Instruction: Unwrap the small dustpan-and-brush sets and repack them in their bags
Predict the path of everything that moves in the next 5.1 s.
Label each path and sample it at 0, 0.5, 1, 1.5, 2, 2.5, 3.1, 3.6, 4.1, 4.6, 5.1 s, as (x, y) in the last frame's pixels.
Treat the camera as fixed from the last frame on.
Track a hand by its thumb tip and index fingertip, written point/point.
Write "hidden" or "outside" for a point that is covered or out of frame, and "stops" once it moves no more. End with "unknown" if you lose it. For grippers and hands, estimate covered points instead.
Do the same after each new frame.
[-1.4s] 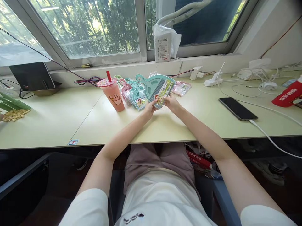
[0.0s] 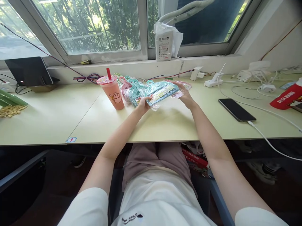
bagged teal dustpan-and-brush set: (161, 92) (160, 94) (161, 94) (160, 91) (160, 90) (164, 87) (162, 83) (162, 85) (166, 88) (162, 95) hidden
left hand: (152, 99)/(153, 96) (154, 100)/(155, 98) (159, 106)/(157, 101) (158, 106)/(155, 97) (156, 107)/(155, 94) unknown
right hand: (171, 96)/(170, 84) (172, 92)/(173, 94) (172, 91)/(174, 93) (171, 91)/(173, 91) (169, 94)/(173, 85) (172, 91)/(174, 91) (169, 92)/(171, 88) (170, 92)/(169, 87) (171, 96)/(173, 87) (169, 101)/(171, 93) unknown

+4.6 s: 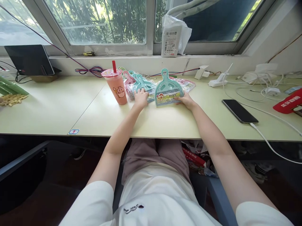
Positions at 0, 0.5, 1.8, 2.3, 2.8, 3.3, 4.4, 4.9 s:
bagged teal dustpan-and-brush set: (168, 91) hidden (142, 85) (144, 88) (148, 89) stops
pink dustpan: (186, 85) (186, 85) (183, 83) (178, 93) (179, 94) (180, 87) (176, 82) (172, 77)
pink brush with white bristles: hidden (181, 85) (183, 84) (178, 93) (179, 94) (179, 87) (172, 82) (167, 78)
clear plastic bag: (187, 86) (187, 86) (184, 84) (178, 94) (179, 95) (180, 89) (176, 83) (172, 78)
yellow-green label card: hidden (186, 88) hidden (180, 99) (180, 99) (180, 94) (177, 90) (174, 87)
left hand: (150, 103)/(150, 99) (144, 96)/(144, 90) (148, 99)/(154, 97) (153, 99)/(160, 96) (163, 104)/(167, 107) (167, 96)/(169, 100) unknown

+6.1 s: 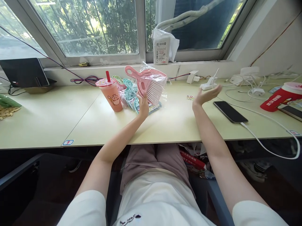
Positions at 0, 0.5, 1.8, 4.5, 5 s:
pink dustpan: (151, 83) (159, 85) (166, 100) hidden (160, 96)
pink brush with white bristles: (150, 85) (158, 87) (166, 99) hidden (162, 94)
clear plastic bag: (153, 85) (161, 88) (171, 96) (132, 93) (132, 93)
left hand: (145, 90)/(139, 86) (150, 92)/(153, 88) (154, 89)/(157, 95) unknown
right hand: (201, 89)/(215, 84) (166, 93)/(167, 98) (172, 95)/(176, 94) (176, 89)/(178, 83) (161, 93)/(163, 92)

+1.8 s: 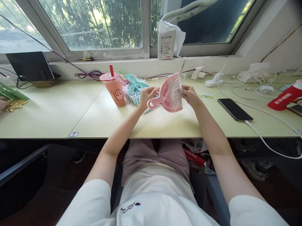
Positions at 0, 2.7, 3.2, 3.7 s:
pink dustpan: (169, 95) hidden (163, 91) (178, 103)
pink brush with white bristles: (169, 95) hidden (165, 89) (223, 90)
clear plastic bag: (174, 92) (135, 87) stops
right hand: (176, 90)/(179, 90) (179, 84)/(182, 79) (164, 88)/(166, 87) (219, 81)/(221, 87)

